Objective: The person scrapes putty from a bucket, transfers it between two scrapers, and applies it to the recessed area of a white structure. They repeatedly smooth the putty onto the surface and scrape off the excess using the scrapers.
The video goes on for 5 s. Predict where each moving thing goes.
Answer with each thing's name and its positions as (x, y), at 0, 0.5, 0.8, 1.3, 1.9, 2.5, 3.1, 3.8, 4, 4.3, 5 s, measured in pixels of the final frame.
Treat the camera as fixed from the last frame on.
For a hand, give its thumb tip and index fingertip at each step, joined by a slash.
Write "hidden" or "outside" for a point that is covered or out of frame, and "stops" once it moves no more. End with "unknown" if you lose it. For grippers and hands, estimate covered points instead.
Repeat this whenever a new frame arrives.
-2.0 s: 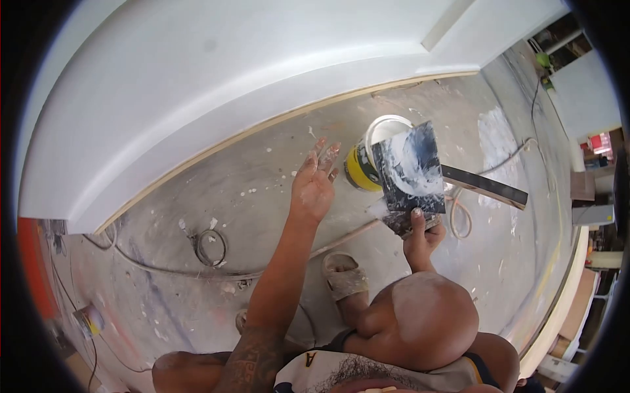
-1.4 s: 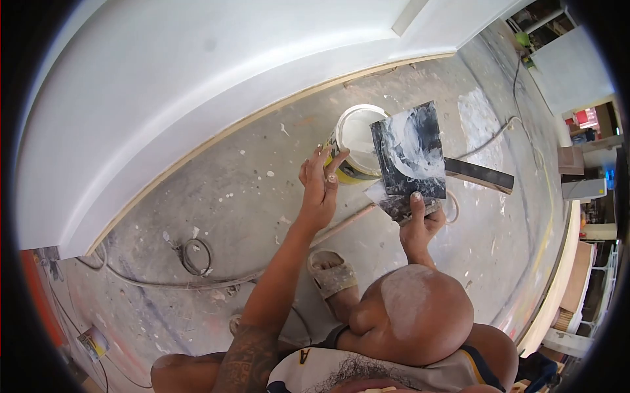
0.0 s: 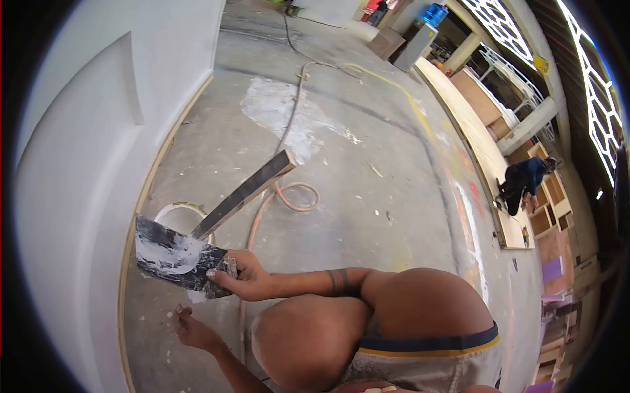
wide dark metal scraper: (177, 255) (180, 258) (181, 260) (184, 256) (182, 282) (180, 268) (180, 272) (179, 273) (180, 270) (178, 271) (159, 309)
small metal scraper: (209, 287) (215, 292) (216, 293) (226, 284) (226, 307) (219, 299) (219, 301) (216, 302) (219, 299) (222, 299) (215, 304)
left hand: (180, 313)/(181, 309) (181, 300)/(177, 299) (173, 299)/(176, 299) (164, 302)/(164, 299) (166, 312)/(162, 307) (162, 307)/(167, 306) (148, 320)/(177, 326) (169, 303)/(169, 300) (163, 304)/(172, 308) (149, 327)/(174, 325) (147, 328)/(150, 308)
right hand: (212, 278)/(211, 277) (218, 275)/(216, 277) (216, 274)/(219, 278) (219, 270)/(222, 271) (219, 287)/(224, 290) (216, 279)/(218, 282) (216, 280)/(216, 283) (212, 282)/(215, 285) (216, 280)/(219, 282) (214, 279)/(216, 282) (214, 296)/(211, 292)

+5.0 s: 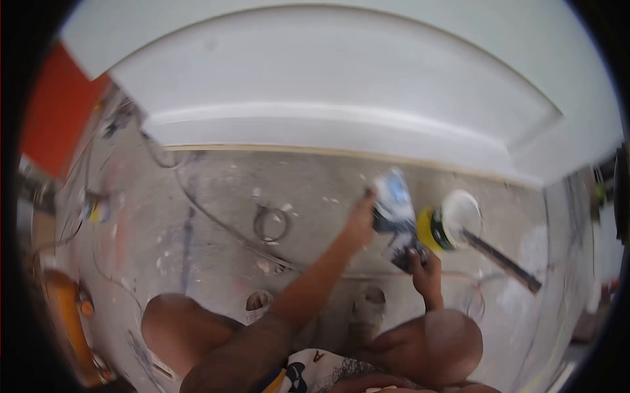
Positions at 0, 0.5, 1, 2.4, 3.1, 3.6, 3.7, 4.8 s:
wide dark metal scraper: (393, 202) (382, 208) (402, 223) (454, 215) (469, 210) (489, 218) (491, 220) (418, 214)
small metal scraper: (406, 255) (453, 289) (500, 278) (533, 269) (492, 257) (465, 273) (471, 268) (437, 239)
long black stirring stick: (497, 258) (497, 258) (524, 243) (550, 225) (522, 213) (512, 234) stops
left hand: (375, 189)/(387, 191) (368, 188)/(384, 191) (394, 205)/(404, 208) (453, 200)/(454, 206) (466, 203)/(466, 204) (484, 218)/(492, 213) (486, 218)/(494, 213) (414, 198)/(427, 203)
right hand: (415, 254)/(415, 251) (470, 273)/(473, 269) (518, 234)/(512, 241) (560, 212)/(554, 213) (502, 216)/(498, 223) (471, 272)/(476, 258) (474, 267)/(476, 257) (449, 250)/(439, 232)

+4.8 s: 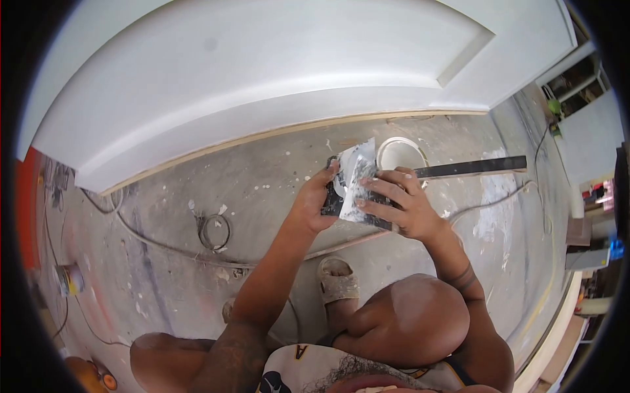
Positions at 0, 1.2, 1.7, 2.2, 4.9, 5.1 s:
wide dark metal scraper: (345, 179) (321, 181) (280, 157) (298, 161) hidden (312, 189)
small metal scraper: (368, 202) (366, 158) (332, 168) (387, 153) hidden hidden
long black stirring stick: (465, 168) (465, 168) (465, 168) (483, 158) (513, 126) (513, 126)
yellow and green putty bucket: (400, 161) (400, 161) (400, 161) (428, 160) (449, 157) (449, 157)
left hand: (334, 163)/(352, 163) (304, 168)/(321, 160) (263, 140)/(279, 131) (279, 146)/(294, 140) unknown
right hand: (388, 210)/(367, 195) (378, 189)/(359, 168) (340, 188)/(331, 165) (389, 170)/(391, 151) unknown

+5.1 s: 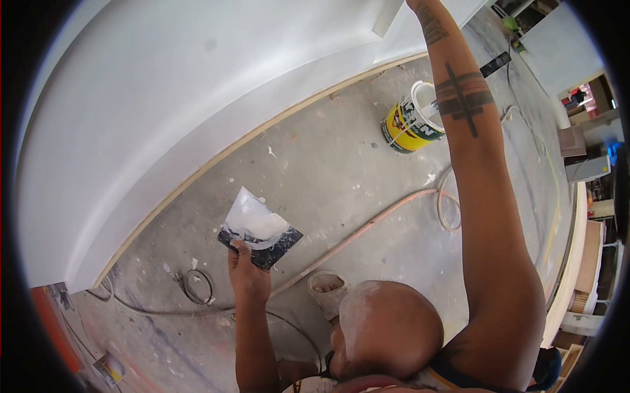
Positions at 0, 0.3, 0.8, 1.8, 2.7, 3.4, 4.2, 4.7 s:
wide dark metal scraper: (258, 229) (254, 231) (246, 238) (210, 234) (257, 238) (252, 245) (246, 253) (253, 250)
small metal scraper: hidden hidden outside (121, 27) outside hidden hidden outside
left hand: (234, 239)/(244, 225) (231, 243)/(242, 228) (221, 249)/(233, 230) (182, 238)/(197, 223) (231, 235)/(248, 219) unknown
right hand: outside outside outside (127, 43)/(135, 9) outside outside outside outside

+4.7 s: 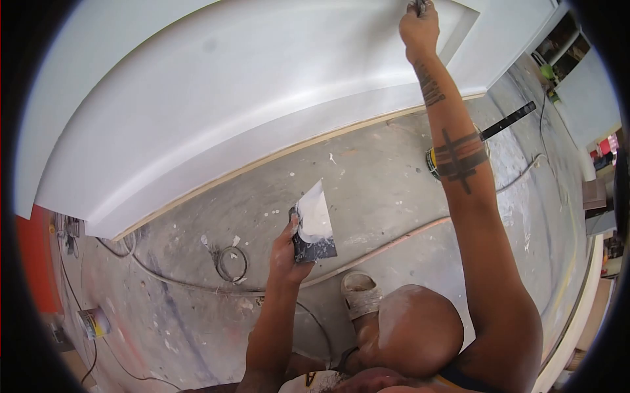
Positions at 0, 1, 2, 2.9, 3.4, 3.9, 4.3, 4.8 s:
wide dark metal scraper: (314, 226) (290, 211) (323, 194) (328, 210) (319, 212) (307, 213) (290, 209) (274, 208)
small metal scraper: (419, 6) (310, 224) (424, 104) (470, 44) (453, 36) (430, 28) (359, 16) (250, 90)
left hand: (293, 217)/(309, 209) (277, 211)/(294, 200) (319, 207)/(320, 197) (303, 210)/(318, 197) (292, 214)/(309, 201) (280, 216)/(299, 201) (261, 213)/(282, 198) (248, 209)/(264, 197)
right hand: (415, 8)/outside (331, 232)/(303, 234) (436, 104)/(430, 95) (470, 38)/(471, 30) (464, 35)/(464, 30) (431, 27)/(431, 19) (359, 20)/(361, 5) (277, 104)/(252, 83)

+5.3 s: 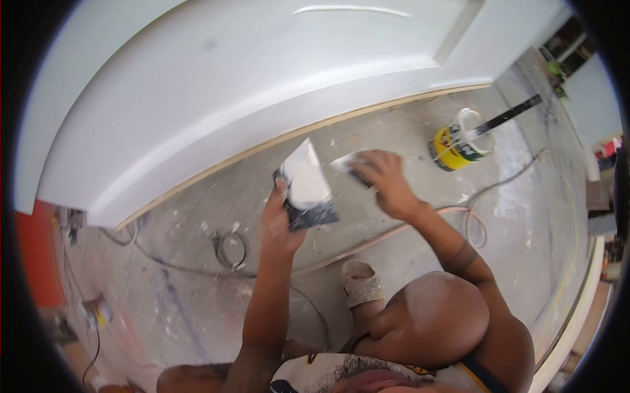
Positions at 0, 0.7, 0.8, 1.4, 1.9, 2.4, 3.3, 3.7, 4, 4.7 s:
wide dark metal scraper: (306, 187) (327, 182) (320, 187) (320, 197) (326, 194) (315, 197) (290, 203) (281, 199) (297, 201) (339, 171)
small metal scraper: (352, 168) (405, 109) (438, 76) (465, 28) (472, 28) (462, 25) (331, 14) (254, 78) (318, 198) (369, 164)
left hand: (280, 180)/(296, 170) (313, 199)/(321, 185) (307, 198)/(313, 192) (300, 204)/(304, 196) (306, 199)/(316, 194) (295, 204)/(300, 196) (263, 205)/(281, 190) (256, 199)/(272, 190) (281, 194)/(297, 183) (326, 195)/(338, 167)
right hand: (380, 183)/(355, 161) (416, 109)/(408, 103) (440, 80)/(435, 75) (459, 34)/(460, 33) (469, 31)/(469, 31) (458, 29)/(459, 29) (331, 33)/(338, 13) (275, 98)/(257, 75) (333, 214)/(309, 207) (380, 161)/(370, 158)

